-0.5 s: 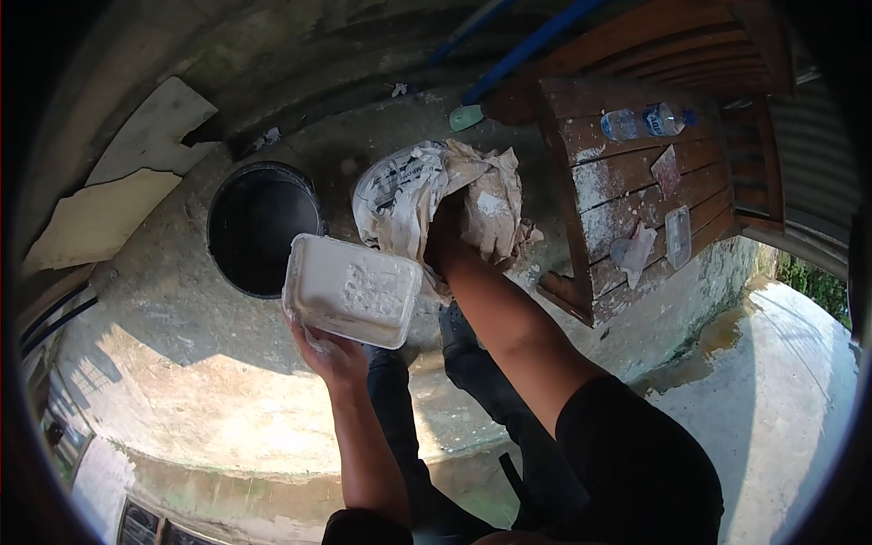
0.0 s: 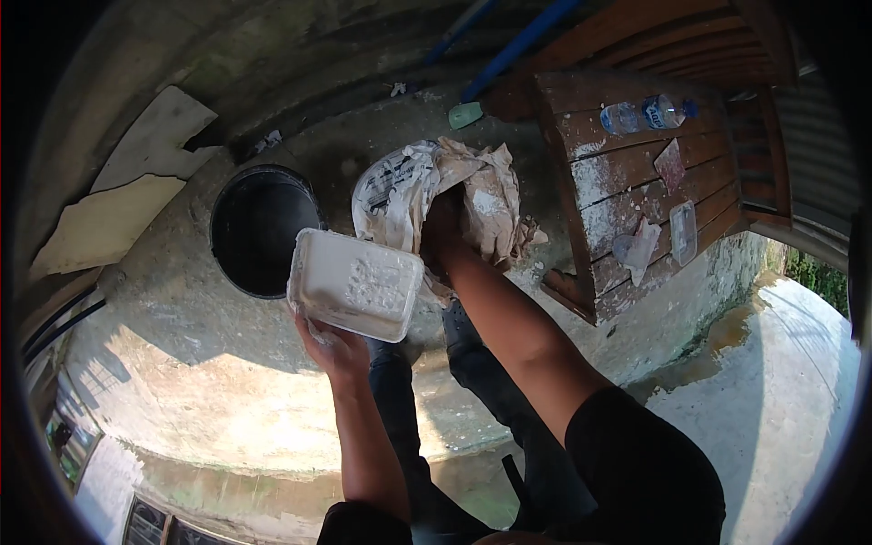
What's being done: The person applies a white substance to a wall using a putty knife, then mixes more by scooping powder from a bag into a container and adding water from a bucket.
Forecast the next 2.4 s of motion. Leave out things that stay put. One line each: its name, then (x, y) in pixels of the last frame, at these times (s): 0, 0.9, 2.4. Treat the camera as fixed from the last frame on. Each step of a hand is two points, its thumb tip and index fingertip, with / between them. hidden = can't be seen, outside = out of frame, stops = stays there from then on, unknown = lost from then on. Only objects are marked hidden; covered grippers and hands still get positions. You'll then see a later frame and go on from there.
white rectangular plastic container: (354, 285) (354, 295) (349, 374)
left hand: (295, 315)/(303, 290) (300, 325)/(301, 297) (247, 414)/(247, 357)
right hand: (409, 213)/(423, 188) (422, 207)/(425, 192) (505, 309)/(508, 274)

